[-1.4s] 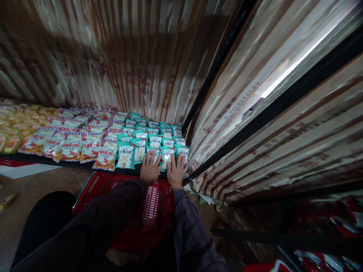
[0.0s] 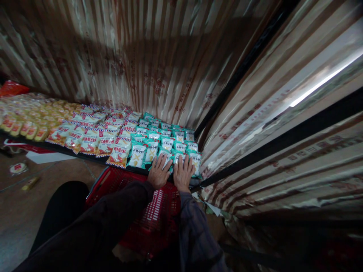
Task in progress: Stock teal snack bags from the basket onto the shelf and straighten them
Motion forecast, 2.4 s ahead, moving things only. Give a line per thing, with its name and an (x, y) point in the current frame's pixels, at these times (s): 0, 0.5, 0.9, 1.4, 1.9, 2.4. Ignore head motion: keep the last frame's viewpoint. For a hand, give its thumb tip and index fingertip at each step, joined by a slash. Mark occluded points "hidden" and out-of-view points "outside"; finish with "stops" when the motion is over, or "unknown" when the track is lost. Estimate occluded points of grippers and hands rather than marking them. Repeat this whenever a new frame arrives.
left hand: (169, 172)/(172, 161) (150, 155)/(149, 144) (151, 157)/(151, 146) (168, 170)/(170, 160) (168, 170)/(169, 159) (177, 176)/(183, 167)
right hand: (176, 164)/(180, 156) (156, 153)/(158, 144) (165, 154)/(168, 145) (190, 163)/(194, 158) (184, 163)/(192, 157) (188, 169)/(192, 161)

